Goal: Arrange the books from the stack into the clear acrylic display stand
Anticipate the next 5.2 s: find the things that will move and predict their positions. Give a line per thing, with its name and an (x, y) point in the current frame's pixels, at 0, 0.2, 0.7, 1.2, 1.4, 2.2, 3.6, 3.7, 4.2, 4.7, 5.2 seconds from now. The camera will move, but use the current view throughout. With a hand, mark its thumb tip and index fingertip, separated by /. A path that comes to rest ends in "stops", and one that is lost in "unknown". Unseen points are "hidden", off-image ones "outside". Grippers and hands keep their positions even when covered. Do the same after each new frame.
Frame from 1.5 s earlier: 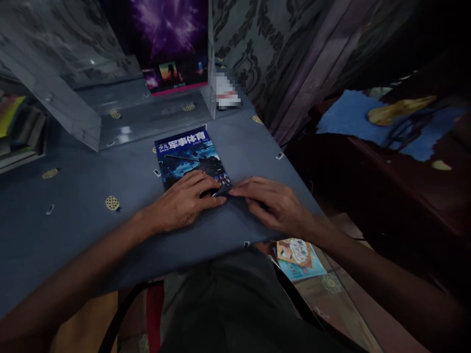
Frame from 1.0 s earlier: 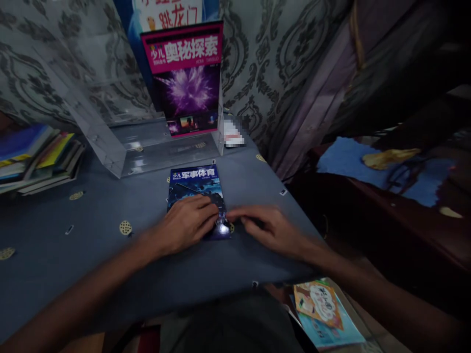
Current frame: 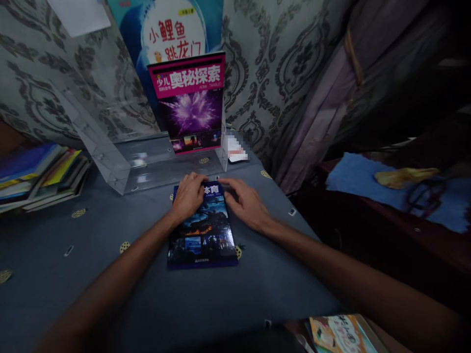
dark blue book with tank cover: (201, 221) (201, 222) (201, 222) (205, 229) (205, 220) (198, 209) (203, 207) (203, 207) (203, 206) (203, 204) (200, 201)
left hand: (201, 186)/(208, 181) (200, 186)/(207, 181) (175, 199)/(178, 187) (179, 192)/(183, 192) (171, 179)/(181, 186) (175, 178)/(185, 180) (194, 199)/(196, 195) (194, 199)/(196, 195) (194, 198)/(196, 195) (193, 196)/(195, 194) (188, 192)/(191, 189)
right hand: (225, 194)/(215, 182) (217, 200)/(209, 192) (218, 201)/(209, 192) (220, 203)/(211, 186) (220, 193)/(217, 180) (216, 182)/(208, 183) (215, 183)/(213, 179) (214, 184)/(212, 180) (214, 186)/(212, 179) (217, 190)/(212, 180) (216, 191)/(209, 182)

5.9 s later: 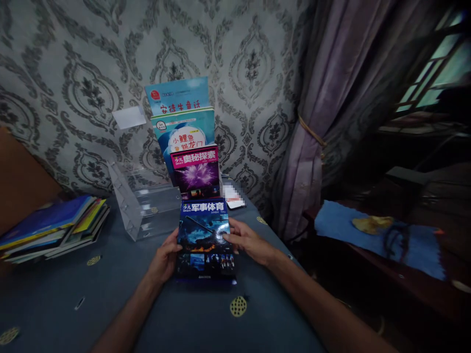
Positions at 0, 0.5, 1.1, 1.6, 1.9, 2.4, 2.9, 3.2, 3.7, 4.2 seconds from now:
dark blue book with tank cover: (205, 239) (198, 231) (197, 231) (197, 228) (197, 226) (193, 209) (192, 165) (197, 166) (197, 168) (196, 176)
left hand: (182, 247)/(189, 227) (179, 249)/(183, 231) (182, 247)/(184, 232) (181, 245)/(184, 230) (180, 244)/(183, 229) (175, 223)/(178, 213) (171, 181)/(172, 170) (174, 184)/(177, 168) (178, 185)/(178, 176) (178, 185)/(177, 182)
right hand: (221, 236)/(213, 226) (220, 232)/(211, 222) (219, 232)/(210, 229) (222, 230)/(218, 230) (221, 227)/(216, 223) (217, 211)/(211, 203) (216, 165)/(209, 154) (217, 168)/(211, 158) (217, 172)/(211, 163) (218, 180)/(211, 172)

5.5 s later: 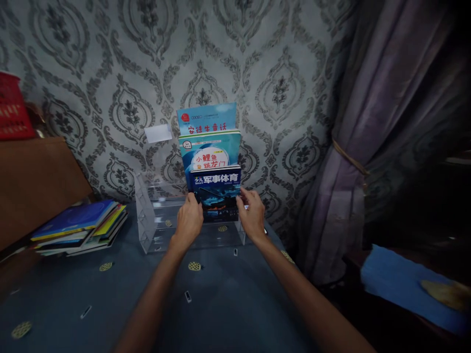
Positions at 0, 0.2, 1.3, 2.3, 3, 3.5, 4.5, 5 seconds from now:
left hand: (198, 203)/(197, 200) (198, 204)/(197, 201) (199, 206)/(198, 202) (199, 200)/(196, 197) (195, 194)/(197, 201) (194, 190)/(194, 198) (198, 192)/(195, 195) (205, 237)/(207, 234)
right hand: (238, 197)/(235, 186) (239, 198)/(234, 186) (240, 199)/(234, 187) (244, 194)/(242, 182) (240, 192)/(235, 191) (239, 195)/(236, 189) (243, 190)/(241, 191) (176, 280)/(183, 293)

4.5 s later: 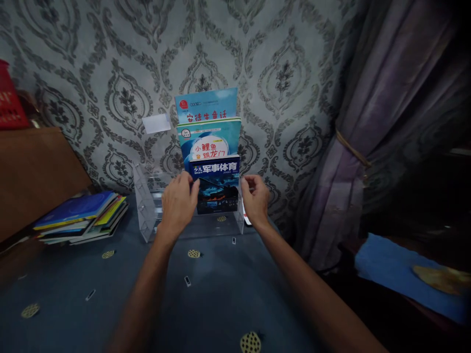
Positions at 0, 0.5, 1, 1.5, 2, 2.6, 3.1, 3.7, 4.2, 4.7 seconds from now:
thin blue notice booklet: (76, 208) (76, 208) (76, 208) (70, 210) (73, 212) (79, 245) (90, 283) (132, 290) (177, 290) (239, 291)
left hand: (197, 183)/(194, 185) (204, 226)/(206, 224) (173, 247)/(180, 238) (104, 216)/(93, 207) (89, 221)/(92, 215) (93, 260)/(102, 252) (118, 293)/(119, 284) (126, 290)/(127, 266) unknown
right hand: (242, 180)/(241, 182) (176, 267)/(183, 279) (177, 286)/(181, 298) (174, 283)/(183, 297) (175, 283)/(183, 297) (175, 283)/(183, 296) (174, 284)/(182, 295) (172, 303)/(180, 307) (176, 332)/(175, 337) (206, 294)/(198, 274)

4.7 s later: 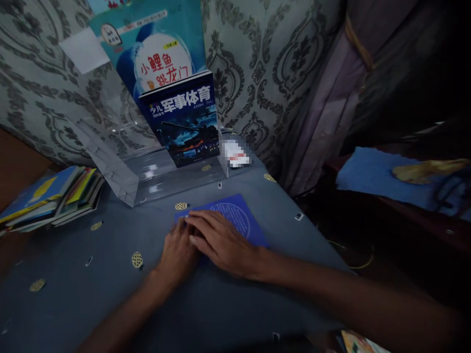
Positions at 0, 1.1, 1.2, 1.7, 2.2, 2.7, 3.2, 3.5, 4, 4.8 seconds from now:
thin blue notice booklet: (223, 227) (202, 235) (202, 236) (195, 242) (193, 246) (194, 242) (198, 242) (199, 244) (205, 238) (204, 247)
left hand: (197, 236)/(203, 226) (197, 230)/(199, 218) (197, 231)/(195, 219) (168, 225)/(176, 209) (169, 228)/(176, 210) (178, 232)/(179, 213) (178, 233)/(180, 215) (178, 233)/(184, 219) (184, 226)/(185, 216) (179, 218)/(179, 218)
right hand: (190, 238)/(180, 223) (222, 223)/(221, 205) (222, 223)/(222, 205) (217, 227)/(209, 215) (198, 270)/(176, 274) (226, 232)/(214, 227) (254, 226)/(240, 220) (250, 250)/(240, 242) (213, 271)/(201, 237) (222, 258)/(198, 235)

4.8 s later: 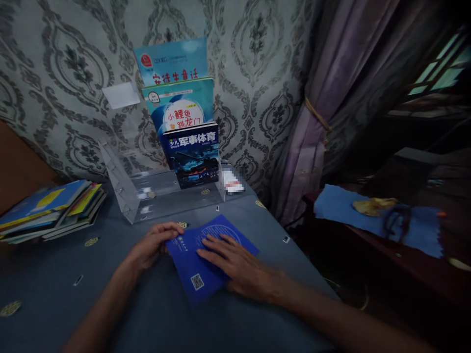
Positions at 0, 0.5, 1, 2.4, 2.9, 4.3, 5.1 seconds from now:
thin blue notice booklet: (210, 253) (212, 245) (216, 249) (233, 242) (232, 243) (217, 242) (210, 243)
left hand: (183, 232)/(181, 233) (174, 220)/(178, 219) (195, 247)/(194, 231) (212, 282)/(219, 272) (206, 261)/(208, 245) (192, 247)/(193, 233) (190, 236)/(189, 229)
right hand: (219, 277)/(197, 252) (218, 233)/(220, 228) (223, 243)/(223, 218) (204, 238)/(187, 232) (234, 228)/(220, 219) (260, 264)/(245, 251) (235, 239)/(227, 227)

